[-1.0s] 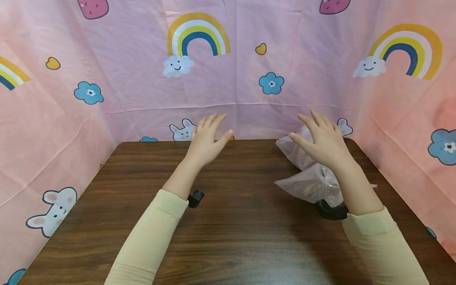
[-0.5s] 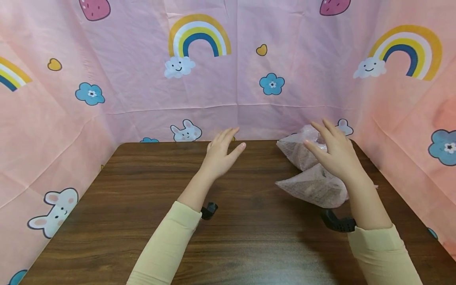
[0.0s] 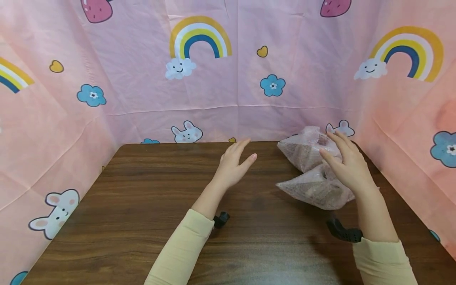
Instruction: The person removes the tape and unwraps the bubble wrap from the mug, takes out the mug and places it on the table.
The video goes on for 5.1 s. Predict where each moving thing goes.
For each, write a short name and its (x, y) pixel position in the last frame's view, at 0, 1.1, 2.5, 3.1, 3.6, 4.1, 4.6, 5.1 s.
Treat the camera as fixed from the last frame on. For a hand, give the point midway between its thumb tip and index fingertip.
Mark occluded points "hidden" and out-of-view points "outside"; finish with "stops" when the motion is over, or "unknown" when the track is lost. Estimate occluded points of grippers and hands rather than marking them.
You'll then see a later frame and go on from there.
left hand: (246, 146) (273, 158) (294, 177) (301, 183) stops
right hand: (317, 141) (327, 156) (337, 172) (337, 176) (337, 176) (335, 176) stops

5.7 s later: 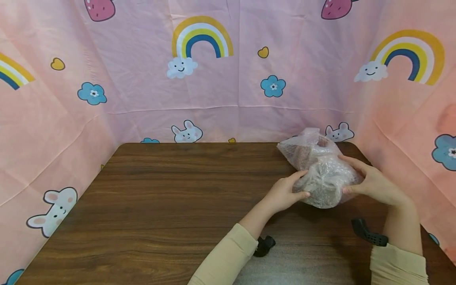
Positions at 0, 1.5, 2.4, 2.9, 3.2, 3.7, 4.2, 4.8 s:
bubble-wrapped mug: (325, 183) (305, 172) (286, 171) (275, 168) (264, 166) (254, 166) (246, 165) (243, 168)
left hand: (302, 182) (281, 171) (262, 170) (250, 167) (242, 166) (233, 164) (223, 165) (221, 166)
right hand: (331, 172) (310, 163) (290, 163) (277, 160) (268, 159) (258, 157) (248, 157) (244, 159)

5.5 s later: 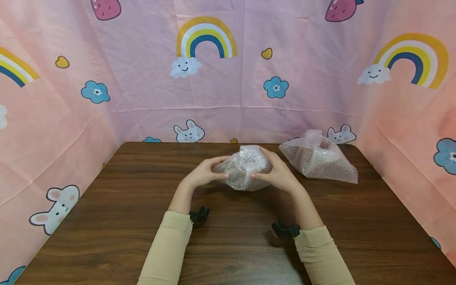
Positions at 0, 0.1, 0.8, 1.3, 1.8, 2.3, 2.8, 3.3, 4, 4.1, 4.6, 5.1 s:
right hand: (247, 160) (247, 160) (244, 155) (234, 158) (234, 160) (233, 164) (236, 167) (236, 167) (239, 161) (242, 159) (239, 158) (243, 158)

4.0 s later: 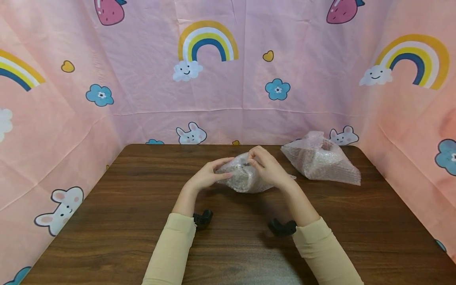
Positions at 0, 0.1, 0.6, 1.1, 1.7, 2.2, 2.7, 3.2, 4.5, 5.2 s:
right hand: (241, 163) (243, 160) (240, 160) (245, 159) (249, 159) (253, 162) (253, 164) (252, 166) (249, 169) (249, 170)

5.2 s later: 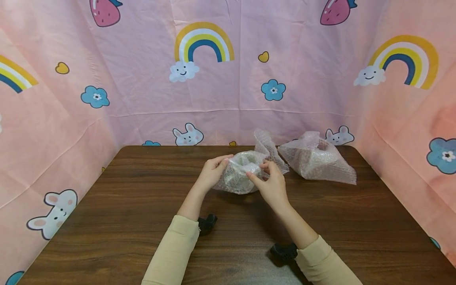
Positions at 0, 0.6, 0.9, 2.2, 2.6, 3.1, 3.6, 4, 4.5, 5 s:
left hand: (223, 157) (218, 154) (214, 153) (203, 158) (204, 158) (203, 160) (203, 164) (203, 166) unknown

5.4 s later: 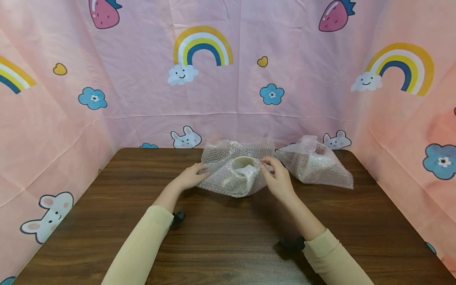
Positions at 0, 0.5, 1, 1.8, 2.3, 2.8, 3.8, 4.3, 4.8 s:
left hand: (201, 170) (211, 162) (220, 164) (227, 171) (224, 174) (222, 173) (223, 164) (218, 163) (215, 166)
right hand: (253, 163) (252, 159) (249, 161) (249, 163) (249, 164) (250, 162) (254, 163) (259, 163) (264, 166)

